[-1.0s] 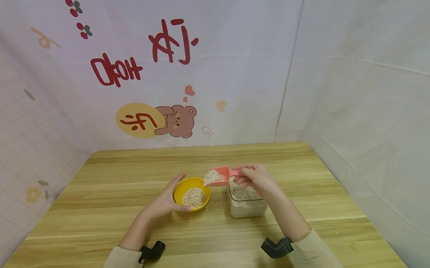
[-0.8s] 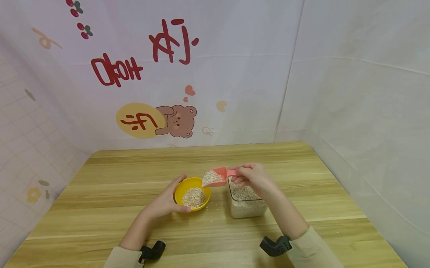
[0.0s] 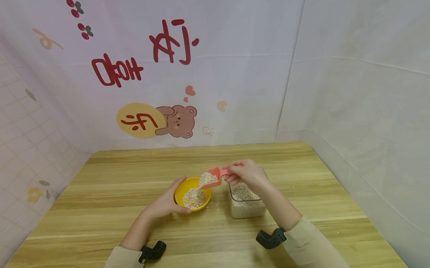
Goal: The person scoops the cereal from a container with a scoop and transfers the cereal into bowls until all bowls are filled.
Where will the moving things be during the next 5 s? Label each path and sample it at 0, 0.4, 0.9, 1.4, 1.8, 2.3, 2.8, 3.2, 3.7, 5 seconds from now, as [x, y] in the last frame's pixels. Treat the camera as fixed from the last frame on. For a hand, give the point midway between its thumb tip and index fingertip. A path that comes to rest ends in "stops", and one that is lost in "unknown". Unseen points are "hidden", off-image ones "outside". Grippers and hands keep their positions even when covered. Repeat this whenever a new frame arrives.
pink plastic scoop: [214, 177] [212, 179] [211, 180] [212, 179] [212, 180] [212, 180] [214, 180] [217, 179] [223, 179] [240, 172]
right hand: [226, 170] [223, 171] [219, 172] [219, 172] [220, 172] [222, 174] [226, 174] [231, 174] [238, 174] [256, 170]

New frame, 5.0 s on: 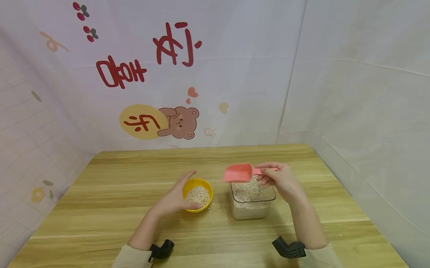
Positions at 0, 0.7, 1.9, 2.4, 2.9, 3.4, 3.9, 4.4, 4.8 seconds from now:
pink plastic scoop: [242, 173] [254, 174] [261, 181] [260, 184] [257, 186] [251, 187] [246, 188] stops
right hand: [258, 171] [270, 171] [276, 177] [275, 180] [270, 182] [262, 184] [256, 185] [256, 182] [258, 178]

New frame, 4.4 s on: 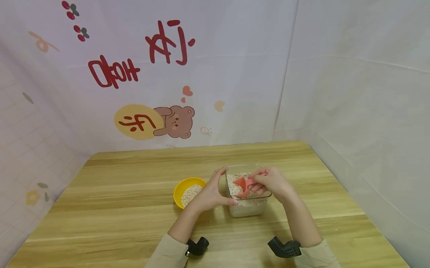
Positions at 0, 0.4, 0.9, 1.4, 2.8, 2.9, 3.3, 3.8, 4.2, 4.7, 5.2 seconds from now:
pink plastic scoop: [242, 185] [241, 183] [242, 181] [244, 179] [244, 174] [243, 173] [239, 173] [233, 174] [228, 176] [224, 177] [219, 177]
left hand: [234, 184] [234, 184] [233, 184] [233, 184] [220, 181] [218, 181] [211, 183] [204, 185] [197, 187] [191, 189] [189, 191]
right hand: [251, 180] [254, 176] [257, 173] [260, 172] [259, 169] [258, 169] [254, 170] [249, 171] [243, 172] [239, 173] [233, 172]

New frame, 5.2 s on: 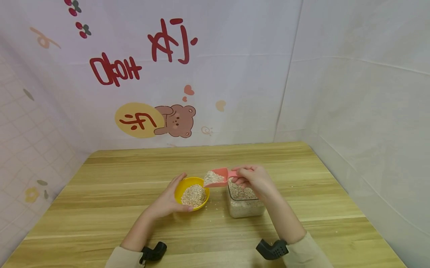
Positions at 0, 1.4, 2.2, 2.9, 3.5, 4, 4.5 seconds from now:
pink plastic scoop: [220, 177] [211, 178] [211, 176] [210, 179] [214, 178] [217, 179] [221, 178]
right hand: [234, 172] [220, 170] [217, 168] [222, 171] [229, 172] [232, 174] [236, 173]

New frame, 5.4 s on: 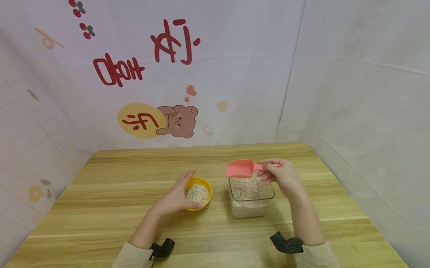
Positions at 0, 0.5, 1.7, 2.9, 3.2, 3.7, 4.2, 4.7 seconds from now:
pink plastic scoop: [244, 168] [253, 167] [257, 174] [246, 179] [242, 180] [242, 180] [244, 178] [247, 177]
left hand: [199, 188] [209, 186] [233, 184] [236, 184] unknown
right hand: [261, 165] [270, 165] [272, 170] [256, 176] [252, 177] [252, 175] [257, 172] [262, 171]

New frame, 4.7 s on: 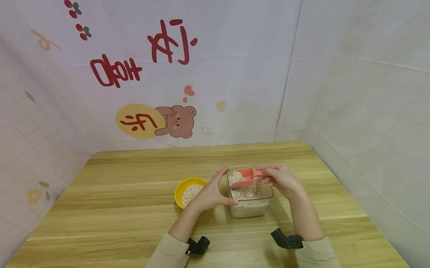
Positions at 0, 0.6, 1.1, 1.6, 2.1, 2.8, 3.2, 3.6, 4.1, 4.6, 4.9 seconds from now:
pink plastic scoop: [245, 177] [248, 175] [248, 173] [246, 172] [238, 173] [227, 176] [224, 176] [221, 176] [217, 177] [212, 176] [210, 179]
right hand: [260, 171] [263, 170] [265, 169] [261, 169] [255, 170] [243, 173] [240, 174] [236, 172] [230, 170] [224, 169] [219, 171]

